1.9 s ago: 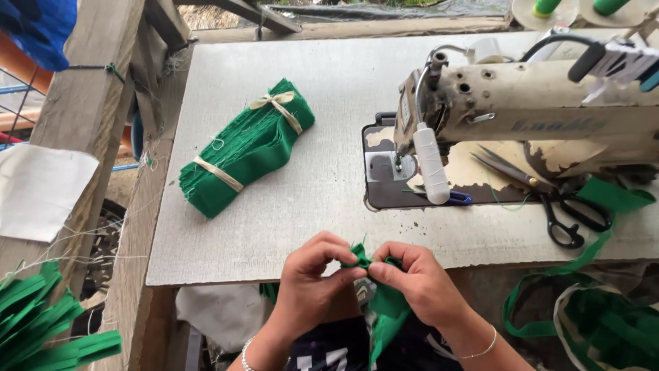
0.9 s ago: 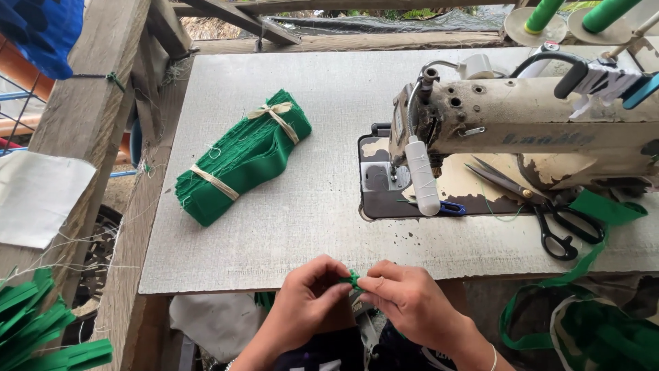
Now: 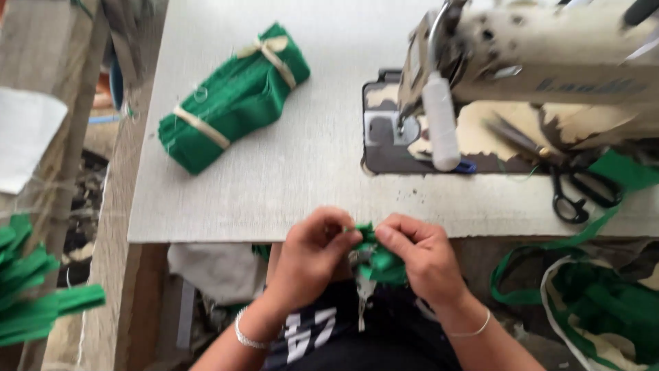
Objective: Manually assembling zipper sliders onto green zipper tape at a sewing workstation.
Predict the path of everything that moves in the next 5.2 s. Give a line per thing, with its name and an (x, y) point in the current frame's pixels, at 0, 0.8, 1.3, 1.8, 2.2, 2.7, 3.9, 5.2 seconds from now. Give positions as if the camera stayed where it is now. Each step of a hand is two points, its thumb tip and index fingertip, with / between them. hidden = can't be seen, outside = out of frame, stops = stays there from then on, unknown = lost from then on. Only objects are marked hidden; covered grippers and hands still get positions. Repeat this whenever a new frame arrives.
small green fabric strip: (377, 253) (366, 265) (368, 266) (361, 250) (363, 251) (364, 251) (366, 264) (368, 267)
left hand: (357, 234)/(349, 232) (354, 236)/(349, 226) (351, 252)/(359, 237) (349, 243)/(348, 232) (363, 254)/(365, 246) (360, 243)/(358, 211) (354, 235)/(348, 255) (356, 251)/(358, 244)
right hand: (378, 229)/(382, 247) (362, 245)/(349, 246) (364, 253)/(362, 253) (378, 233)/(374, 245) (374, 233)/(372, 249) (370, 237)/(372, 247) (373, 258)/(380, 273) (371, 238)/(376, 261)

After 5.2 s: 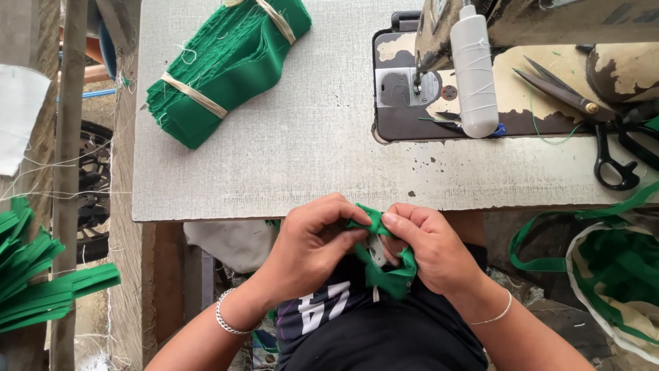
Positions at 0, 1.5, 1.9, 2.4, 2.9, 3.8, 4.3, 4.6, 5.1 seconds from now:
small green fabric strip: (381, 247) (390, 246) (394, 255) (402, 209) (403, 206) (402, 231) (392, 238) (380, 231) (377, 226)
left hand: (367, 231)/(370, 224) (378, 232)/(374, 231) (381, 234)/(378, 220) (382, 220)/(378, 216) (395, 218)/(387, 214) (387, 231)/(389, 221) (374, 207)/(379, 210) (372, 211)/(377, 214) (372, 229)/(375, 222)
right hand: (384, 214)/(390, 239) (386, 231)/(388, 223) (390, 241)/(394, 233) (385, 234)/(391, 236) (396, 223)/(394, 234) (394, 233)/(393, 218) (390, 234)/(381, 235) (382, 239)/(364, 214) (380, 230)/(368, 218)

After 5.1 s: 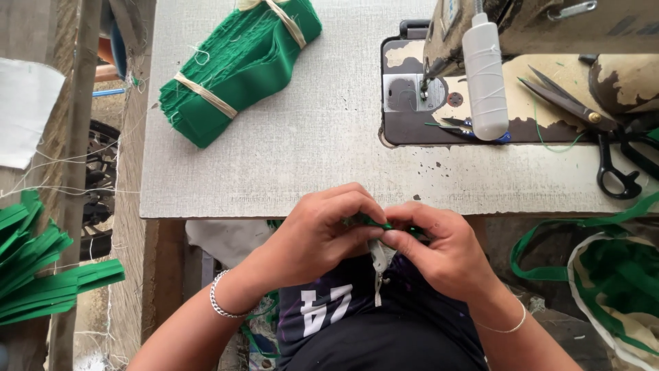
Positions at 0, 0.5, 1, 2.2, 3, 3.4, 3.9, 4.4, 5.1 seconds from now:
small green fabric strip: (383, 226) (384, 231) (383, 228) (401, 211) (401, 210) (398, 212) (388, 234) (393, 231) (392, 243)
left hand: (379, 228)/(382, 222) (378, 227)/(374, 222) (384, 219)/(377, 216) (396, 214)/(400, 202) (396, 211)/(396, 208) (400, 219)/(393, 217) (388, 210)/(390, 223) (390, 232)/(390, 226) (389, 248)/(389, 245)
right hand: (386, 231)/(374, 218) (389, 229)/(390, 233) (391, 225)/(392, 223) (412, 212)/(412, 214) (407, 221)/(409, 217) (408, 220)/(406, 217) (401, 230)/(400, 233) (397, 226)/(395, 217) (403, 243)/(395, 242)

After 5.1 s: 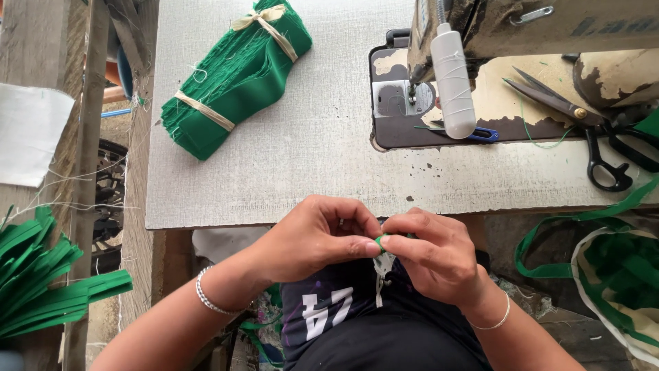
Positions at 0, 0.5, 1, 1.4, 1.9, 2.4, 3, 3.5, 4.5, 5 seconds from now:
small green fabric strip: (381, 241) (375, 238) (369, 242) (364, 240) (365, 239) (367, 235) (378, 229) (381, 232) (386, 231) (381, 246)
left hand: (379, 247)/(379, 243) (379, 236)/(376, 227) (367, 236)/(371, 233) (361, 237)/(348, 226) (368, 254)/(366, 235) (356, 236)/(356, 225) (373, 228)/(368, 223) (369, 230)/(372, 225) (383, 244)/(380, 236) (372, 248)/(355, 258)
right hand: (392, 241)/(383, 240) (385, 242)/(376, 249) (375, 239)/(376, 245) (366, 243)/(369, 246) (372, 234)/(376, 237) (373, 235)/(369, 226) (387, 227)/(382, 224) (388, 227)/(386, 223) (390, 231)/(387, 231) (388, 252)/(387, 246)

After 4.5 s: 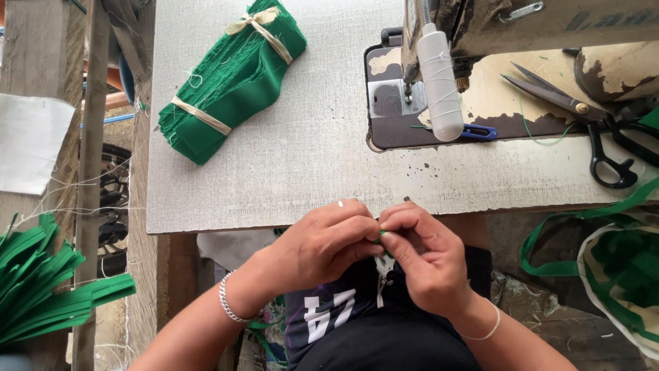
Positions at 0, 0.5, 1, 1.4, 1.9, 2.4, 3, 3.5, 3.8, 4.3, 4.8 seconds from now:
small green fabric strip: (383, 235) (377, 251) (389, 252) (333, 250) (358, 237) (362, 237) (365, 238) (365, 238) (365, 240) (369, 233) (368, 240)
blue thread snips: (468, 132) (468, 132) (468, 132) (448, 133) (390, 221) (381, 232) (383, 232) (390, 239) (387, 242) (394, 236) (388, 245)
left hand: (379, 249)/(377, 240) (368, 253)/(350, 264) (400, 261)/(396, 251) (344, 239)/(342, 237) (369, 232)/(375, 229) (373, 242)/(374, 234) (371, 236)/(370, 240) (376, 248)/(379, 242) (378, 251)/(383, 243) (373, 238)/(378, 237) (379, 252)/(382, 245)
right hand: (388, 235)/(384, 236) (385, 257)/(384, 251) (418, 255)/(415, 252) (455, 139)/(462, 135) (396, 232)/(388, 208) (401, 239)/(384, 218) (383, 243)/(379, 220) (399, 251)/(392, 232) (395, 253)/(388, 231) (404, 247)/(394, 226) (401, 255)/(391, 236)

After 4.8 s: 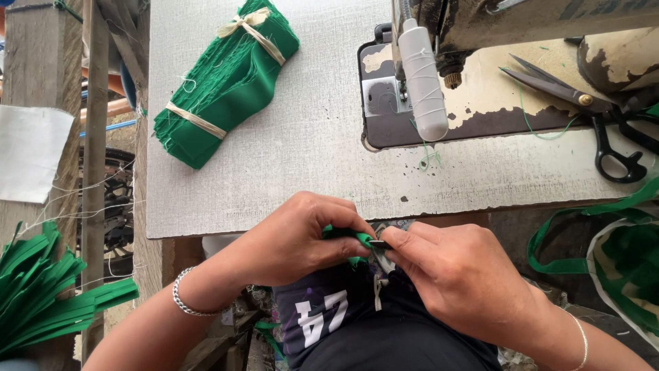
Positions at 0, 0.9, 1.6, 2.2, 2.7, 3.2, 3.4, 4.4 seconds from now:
small green fabric strip: (358, 240) (361, 249) (365, 253) (361, 236) (358, 247) (365, 232) stops
blue thread snips: (381, 244) (384, 253) (389, 255) (388, 236) (391, 245) (396, 228) (407, 224) (395, 242)
left hand: (369, 252)/(374, 245) (369, 261)/(375, 251) (375, 264)/(375, 257) (369, 243)/(363, 242) (372, 254)/(369, 250) (372, 241)/(376, 240) (372, 237)/(376, 241) (382, 250)/(383, 239)
right hand: (394, 254)/(383, 235) (393, 264)/(389, 251) (397, 263)/(394, 255) (395, 243)/(389, 220) (393, 257)/(389, 236) (394, 239)/(392, 219) (402, 237)/(399, 220) (395, 253)/(389, 232)

